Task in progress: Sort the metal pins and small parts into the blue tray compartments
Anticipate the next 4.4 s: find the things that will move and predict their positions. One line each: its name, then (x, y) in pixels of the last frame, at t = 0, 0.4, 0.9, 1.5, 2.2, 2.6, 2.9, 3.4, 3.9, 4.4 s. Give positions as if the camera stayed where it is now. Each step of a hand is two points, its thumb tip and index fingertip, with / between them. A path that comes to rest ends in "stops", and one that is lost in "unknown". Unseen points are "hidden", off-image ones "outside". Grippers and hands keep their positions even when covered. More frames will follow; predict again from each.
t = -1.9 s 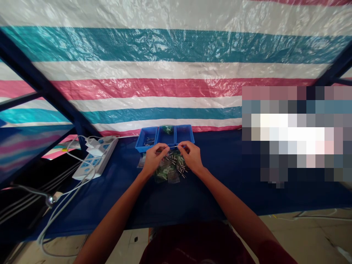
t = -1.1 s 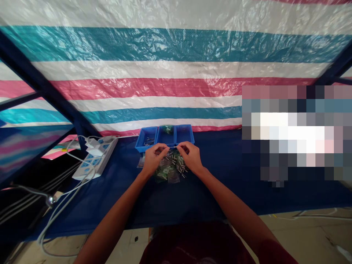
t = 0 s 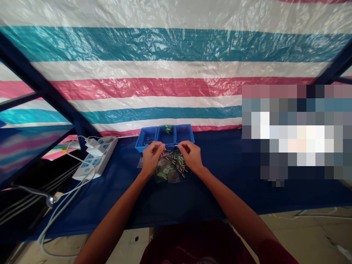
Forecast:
left hand: (165, 145)/(164, 148) (162, 144)/(163, 156) (166, 146)/(168, 145) (168, 148)/(169, 149) (168, 148)/(167, 149) (168, 148)/(168, 147) (168, 148)/(168, 148) (167, 147)/(167, 148) (169, 148)/(167, 148) (164, 144)/(161, 145)

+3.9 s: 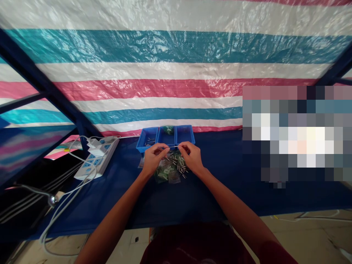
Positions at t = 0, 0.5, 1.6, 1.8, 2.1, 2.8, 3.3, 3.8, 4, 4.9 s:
small metal pin: (173, 147) (167, 147) (164, 148) (164, 148) (164, 149) (170, 151) (170, 151) (172, 148) (173, 148) (167, 148)
left hand: (170, 149)/(168, 149) (164, 145)/(162, 146) (164, 143)/(166, 146) (163, 143)/(165, 145) (165, 144)/(163, 142) (168, 147)/(166, 144) (168, 147)/(165, 145) (168, 148)/(167, 145) (170, 148)/(170, 148) (168, 146)/(170, 142)
right hand: (179, 146)/(178, 148) (182, 145)/(177, 146) (182, 145)/(178, 147) (182, 145)/(178, 147) (181, 145)/(177, 147) (175, 151)/(173, 152) (173, 152)/(173, 154) (178, 148)/(177, 151) (178, 148)/(177, 151) (180, 145)/(176, 147)

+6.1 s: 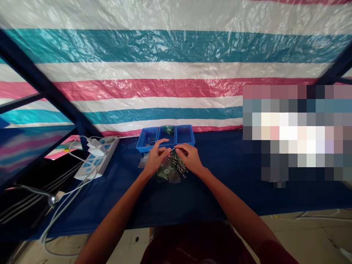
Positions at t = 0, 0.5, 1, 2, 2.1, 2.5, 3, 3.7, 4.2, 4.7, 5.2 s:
small metal pin: (173, 148) (173, 148) (163, 141) hidden hidden hidden hidden hidden hidden hidden hidden
left hand: (172, 149)/(169, 141) (170, 148)/(170, 148) (161, 141)/(161, 146) (164, 145)/(167, 144) (165, 147)/(168, 146) (167, 149)/(170, 147) (167, 149)/(171, 148) (167, 155)/(166, 153) (168, 155)/(167, 155) (167, 153)/(167, 155) (167, 151)/(167, 152)
right hand: (177, 149)/(174, 150) (178, 148)/(177, 150) (181, 146)/(177, 146) (175, 159)/(172, 155) (175, 159)/(173, 156) (176, 158)/(174, 156) (175, 158)/(174, 155) (177, 154)/(176, 153) stops

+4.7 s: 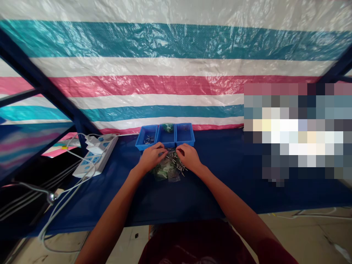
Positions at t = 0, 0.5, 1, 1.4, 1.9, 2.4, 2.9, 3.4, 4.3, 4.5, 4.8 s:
small clear bag of parts: hidden hidden (166, 150) (168, 147) (172, 144) (172, 143) (173, 145) (174, 144) (172, 147) (171, 148) (171, 129)
left hand: (166, 152)/(166, 153) (166, 150)/(166, 151) (164, 146)/(165, 147) (162, 143)/(164, 144) (169, 146)/(169, 145) (172, 148)/(171, 151) (173, 149)/(172, 152) (170, 147)/(171, 146) (171, 149)/(172, 145) (169, 147)/(170, 147) (169, 129)/(170, 130)

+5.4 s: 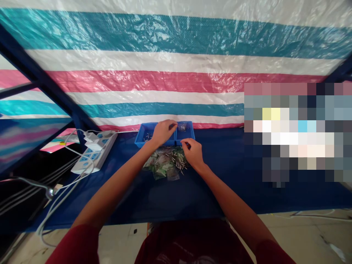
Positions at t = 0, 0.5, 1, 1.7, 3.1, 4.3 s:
small clear bag of parts: hidden hidden (164, 157) (168, 147) (172, 146) (170, 145)
left hand: (177, 127)/(178, 126) (169, 150)/(166, 151) (168, 162)/(166, 157) (168, 147)/(163, 146) (170, 147)/(171, 145) (168, 143)/(167, 145)
right hand: (183, 143)/(179, 144) (175, 153)/(175, 154) (176, 151)/(176, 153) (176, 145)/(174, 149) stops

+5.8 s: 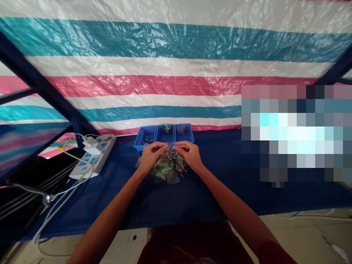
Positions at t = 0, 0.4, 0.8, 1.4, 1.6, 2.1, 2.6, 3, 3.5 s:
small clear bag of parts: (171, 148) (171, 150) (173, 148) (172, 147) (172, 147) (171, 144) (172, 147) (171, 148) (176, 131)
left hand: (168, 146)/(167, 148) (166, 148)/(168, 146) (168, 149)/(169, 145) (168, 147)/(165, 141) (169, 149)/(167, 141) (168, 146)/(167, 146) (168, 148)/(168, 146) (168, 146)/(168, 145) (171, 128)/(170, 129)
right hand: (175, 147)/(175, 146) (178, 141)/(177, 152) (176, 146)/(178, 147) (175, 145)/(178, 147) (176, 145)/(178, 147) (176, 146)/(176, 147) (177, 142)/(177, 146) (175, 147)/(178, 142) (189, 138)/(186, 141)

